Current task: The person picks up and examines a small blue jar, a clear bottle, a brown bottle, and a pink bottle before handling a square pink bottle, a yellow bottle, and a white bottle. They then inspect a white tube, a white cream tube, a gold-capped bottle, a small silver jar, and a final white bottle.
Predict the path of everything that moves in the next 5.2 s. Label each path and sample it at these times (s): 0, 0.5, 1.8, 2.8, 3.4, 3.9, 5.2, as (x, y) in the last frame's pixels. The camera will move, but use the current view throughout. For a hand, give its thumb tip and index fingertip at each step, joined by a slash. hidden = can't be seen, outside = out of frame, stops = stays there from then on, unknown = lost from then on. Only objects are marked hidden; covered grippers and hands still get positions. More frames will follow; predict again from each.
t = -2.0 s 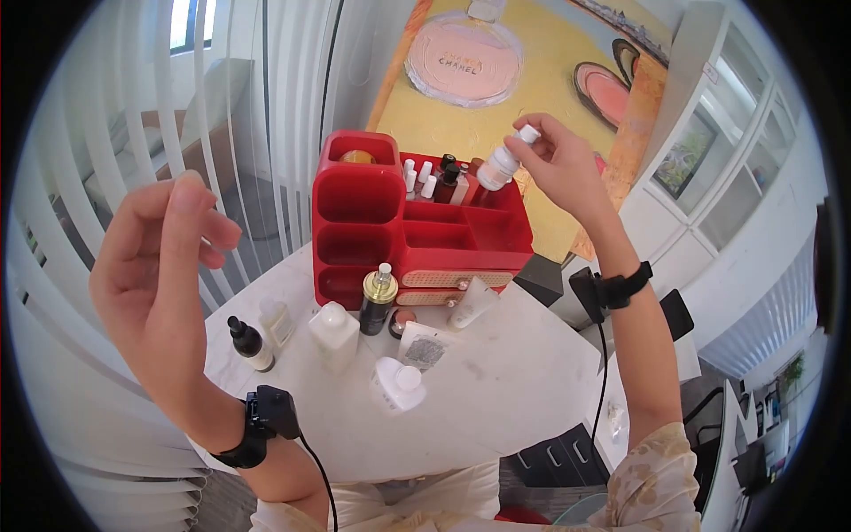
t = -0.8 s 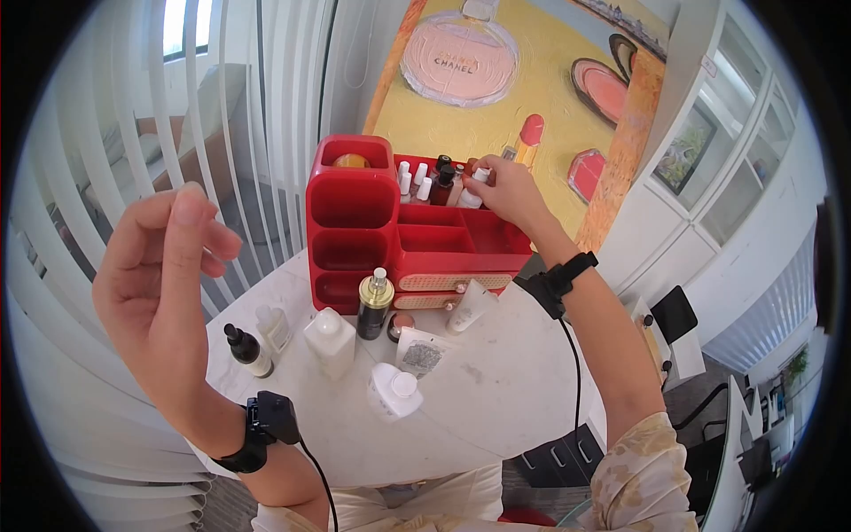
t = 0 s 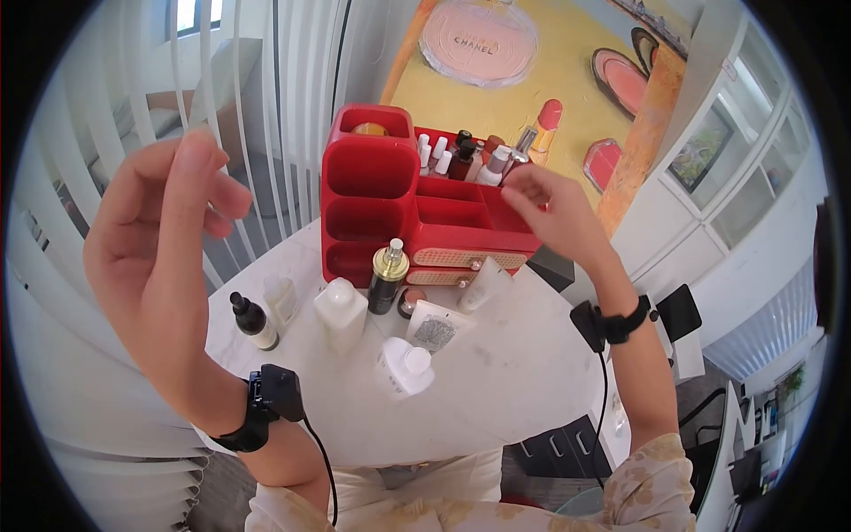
large white tube with printed label: (433, 329) (429, 326) (529, 327) stops
tall square white bottle: (342, 314) (342, 314) (342, 314) (314, 296) (303, 334) stops
small silver jar: hidden hidden hidden hidden (333, 302) (328, 295) (512, 171)
left hand: (202, 141)/(214, 151) (197, 137)/(215, 153) (154, 157)/(178, 163) (142, 161)/(163, 162) unknown
right hand: (510, 194)/(511, 187) (440, 329)/(432, 309) (410, 327)/(383, 283) (332, 306)/(305, 265) (347, 316)/(312, 284) (347, 317)/(346, 309) (511, 178)/(520, 164)

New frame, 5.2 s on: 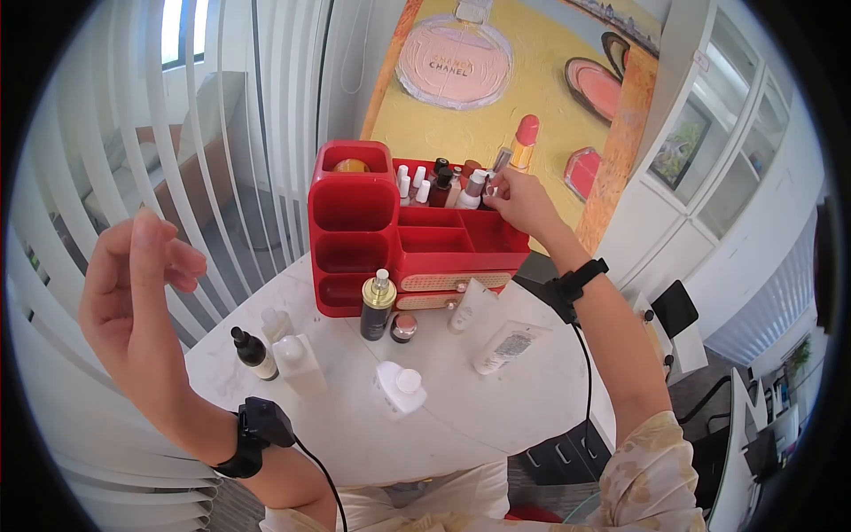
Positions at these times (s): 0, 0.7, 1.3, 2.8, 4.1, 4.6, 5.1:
left hand: (144, 219)/(166, 228) (151, 217)/(172, 226) (152, 219)/(174, 225) (183, 215)/(207, 236) (191, 210)/(212, 232) (181, 211)/(204, 237) (209, 212)/(228, 233)
right hand: (489, 200)/(497, 185) (486, 203)/(493, 196) (486, 207)/(490, 206) (479, 185)/(475, 178) (441, 178)/(443, 169) (448, 177)/(448, 174) (461, 176)/(463, 166)

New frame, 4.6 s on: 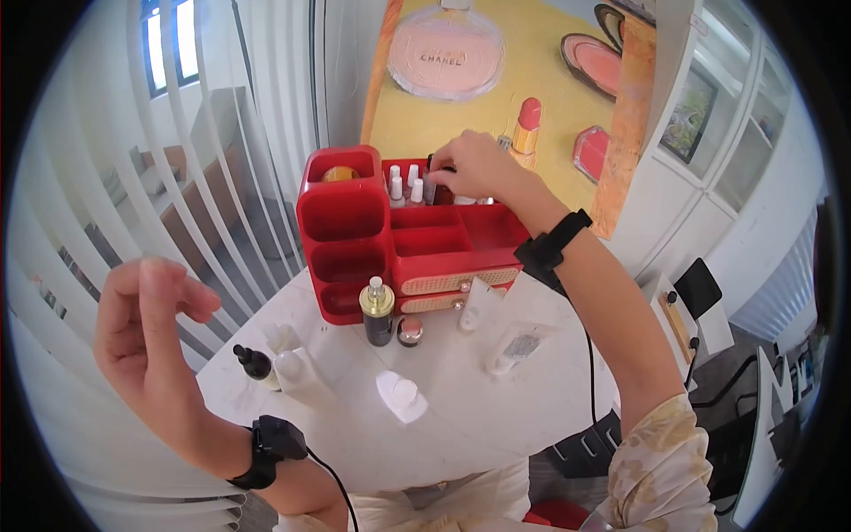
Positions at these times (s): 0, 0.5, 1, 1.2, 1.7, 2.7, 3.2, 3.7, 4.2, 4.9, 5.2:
tall square white bottle: (302, 376) (302, 376) (302, 376) (302, 376) (302, 376) (302, 376) (302, 376) (309, 376) (293, 307) (515, 186) (494, 195)
left hand: (146, 258)/(175, 276) (168, 257)/(193, 270) (180, 252)/(200, 269) (162, 261)/(186, 274) (175, 262)/(198, 273) (257, 370)/(239, 338) (275, 400)/(235, 332) (329, 400)/(314, 350) (317, 340)/(284, 261) (528, 187)/(519, 147) (500, 192)/(496, 151)
right hand: (439, 174)/(440, 170) (450, 173)/(452, 161) (444, 193)/(444, 179) (442, 195)/(443, 183) (569, 162)/(557, 161) (701, 242)/(688, 261) (703, 237)/(683, 257) (710, 228)/(681, 260) (714, 234)/(682, 263) (723, 241)/(695, 272) (731, 245)/(698, 275)

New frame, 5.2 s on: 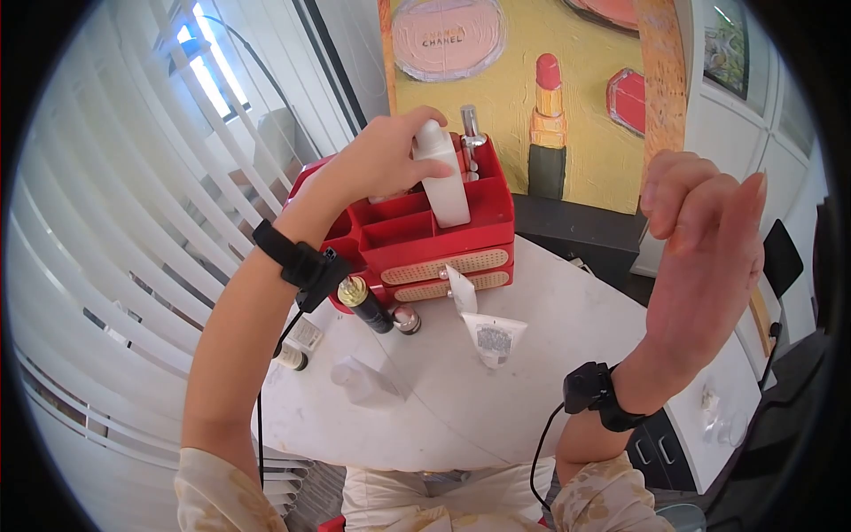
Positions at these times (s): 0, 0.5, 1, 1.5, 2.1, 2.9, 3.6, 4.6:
tall square white bottle: (441, 174) (430, 194) stops
dark pump bottle with gold top: (364, 305) (364, 305) (364, 305) (363, 303) (406, 212) (487, 161) (476, 167) (427, 193)
left hand: (442, 170)/(437, 127) (400, 168)/(383, 115) (351, 315)/(331, 276) (367, 314)/(344, 286) (404, 236)/(376, 178) (501, 162)/(477, 133) (484, 156)/(451, 99) (383, 394)/(353, 350)
right hand: (752, 184)/(691, 253) (718, 167)/(681, 242) (467, 204)/(473, 177) (490, 193)/(484, 163) (405, 292)/(411, 180) (567, 138)/(579, 107) (567, 136)/(571, 106) (548, 147)/(543, 114)

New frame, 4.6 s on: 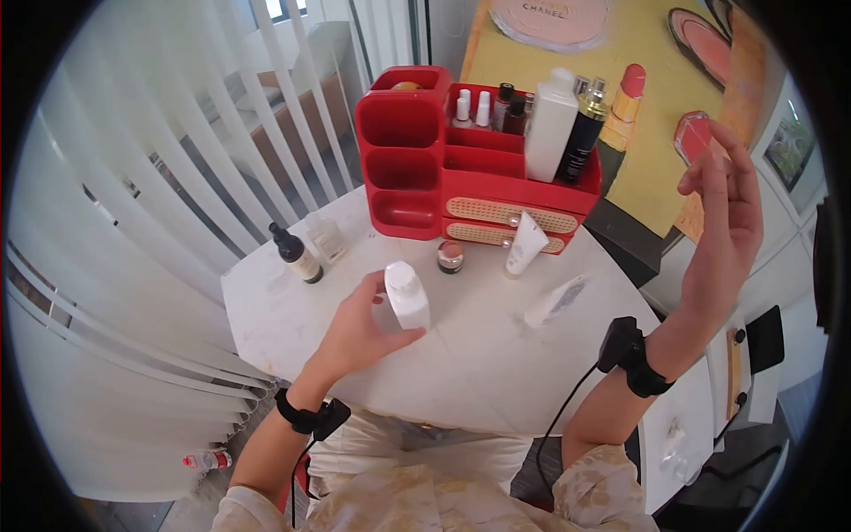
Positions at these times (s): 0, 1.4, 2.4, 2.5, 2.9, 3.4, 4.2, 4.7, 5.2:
dark pump bottle with gold top: (582, 136) (588, 138) (749, 156) (753, 159) (727, 149) (706, 137) (562, 127) (553, 128) (574, 137)
flat white bottle with round cap: (407, 297) (406, 282) (626, 126) (623, 131) (603, 141) stops
left hand: (420, 332)/(396, 275) (417, 314)/(421, 249) (640, 167)/(616, 97) (634, 168)/(613, 105) (620, 167)/(591, 117) (636, 167)/(624, 75) (570, 178)/(547, 138) (570, 178)/(533, 145) (589, 183)/(549, 144)
right hand: (710, 154)/(706, 127) (568, 162)/(592, 138) (715, 149)/(737, 140) (718, 151)/(740, 142) (698, 146)/(717, 131) (674, 147)/(690, 127) (637, 138)/(648, 111) (629, 139)/(638, 114) (632, 138)/(641, 118)

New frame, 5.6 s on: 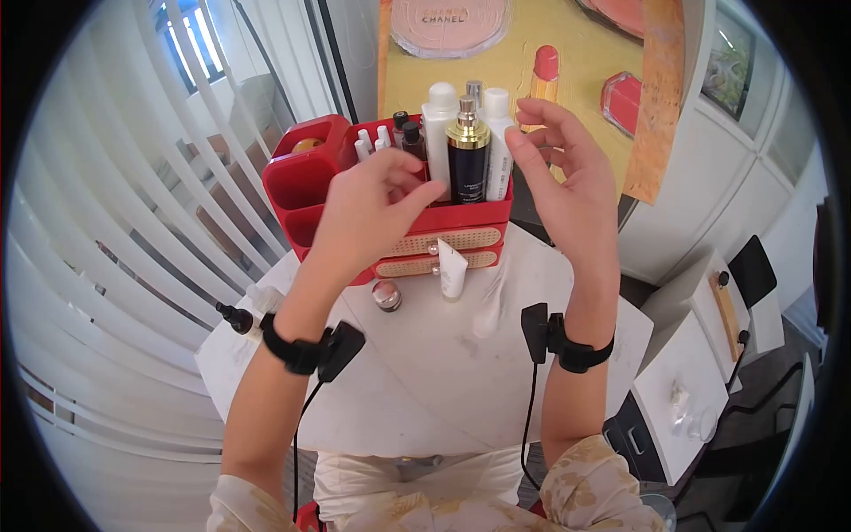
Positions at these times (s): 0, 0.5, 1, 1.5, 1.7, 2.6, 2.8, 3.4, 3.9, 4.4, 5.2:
large white tube with printed label: (489, 305) (489, 305) (489, 305) (502, 292) (498, 296) (363, 136) (357, 143) (365, 136) (363, 139) (361, 140) (396, 135)
left hand: (437, 187)/(414, 173) (323, 360)/(317, 361) (361, 351)/(352, 346) (507, 304)/(491, 282) (493, 303)/(483, 301) (353, 111)/(337, 113) (347, 112)/(328, 119) (365, 107)/(344, 108) (351, 110)/(348, 101) (343, 117)/(341, 111) (380, 106)/(375, 96)
right hand: (514, 138)/(522, 109) (517, 135)/(523, 109) (519, 135)/(524, 114) (532, 133)/(536, 113) (535, 131)/(539, 113) (553, 131)/(558, 109) (557, 131)/(559, 109) (549, 130)/(553, 109) (544, 131)/(549, 109) (539, 132)/(542, 112) (527, 132)/(531, 112)

